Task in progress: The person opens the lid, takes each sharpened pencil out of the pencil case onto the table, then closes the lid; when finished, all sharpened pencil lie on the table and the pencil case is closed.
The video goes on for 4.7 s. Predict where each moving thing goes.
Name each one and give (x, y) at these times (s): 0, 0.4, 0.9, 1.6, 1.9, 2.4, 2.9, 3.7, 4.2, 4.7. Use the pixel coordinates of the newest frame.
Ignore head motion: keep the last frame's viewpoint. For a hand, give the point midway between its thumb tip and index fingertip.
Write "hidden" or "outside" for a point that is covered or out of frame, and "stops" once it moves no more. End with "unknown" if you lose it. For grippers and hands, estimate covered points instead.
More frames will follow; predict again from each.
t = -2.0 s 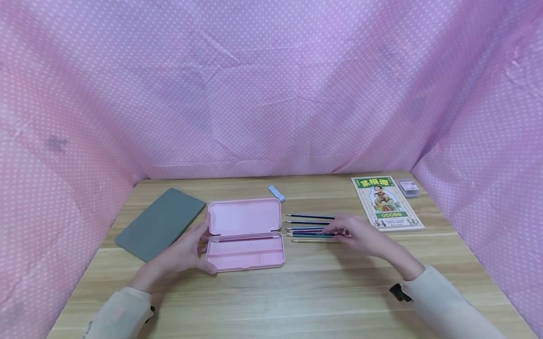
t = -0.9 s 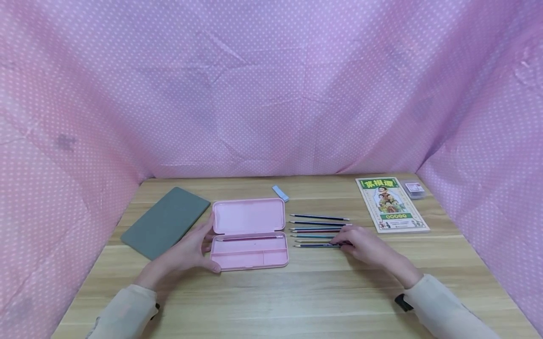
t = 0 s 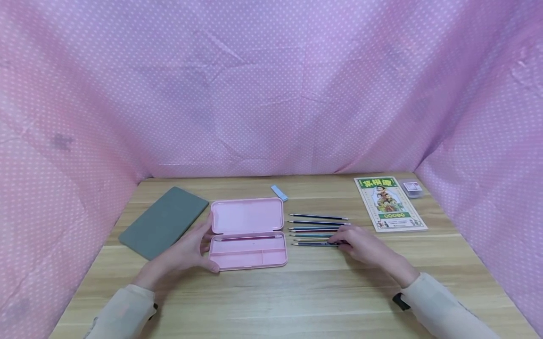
dark blue pencil: (322, 245) (321, 242) (333, 245) stops
red pencil: (249, 238) (249, 238) (249, 238) (249, 238) (245, 239) (245, 241) (245, 246) stops
right hand: (334, 247) (332, 244) (308, 228) (263, 240) (254, 242) (251, 245) stops

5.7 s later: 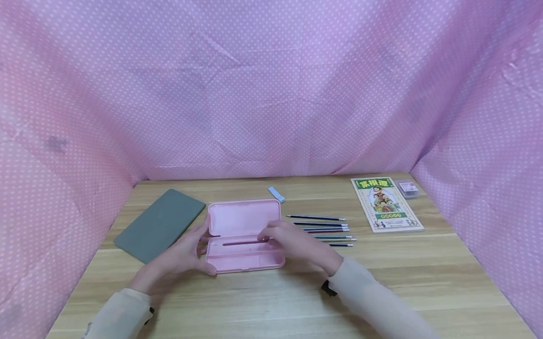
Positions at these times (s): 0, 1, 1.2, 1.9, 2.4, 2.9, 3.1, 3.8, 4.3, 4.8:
red pencil: (249, 242) (313, 246) (319, 249) (319, 253) (320, 253) (319, 251) (319, 251) (341, 252) stops
right hand: (262, 244) (323, 248) (330, 250) (332, 254) (333, 255) (332, 253) (332, 253) (308, 231) (283, 233) (280, 234)

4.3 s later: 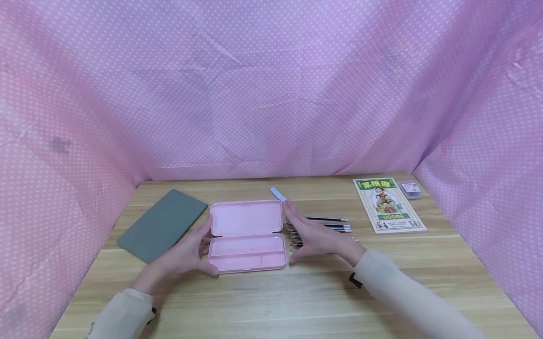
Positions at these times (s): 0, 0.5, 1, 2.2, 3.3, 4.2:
pink pencil case: (247, 236) (247, 237) (246, 236) (245, 243) (245, 250) (245, 252)
left hand: (211, 243) (211, 243) (211, 242) (211, 246) (216, 257) (218, 257)
right hand: (285, 233) (282, 234) (281, 233) (279, 226) (273, 254) (273, 261)

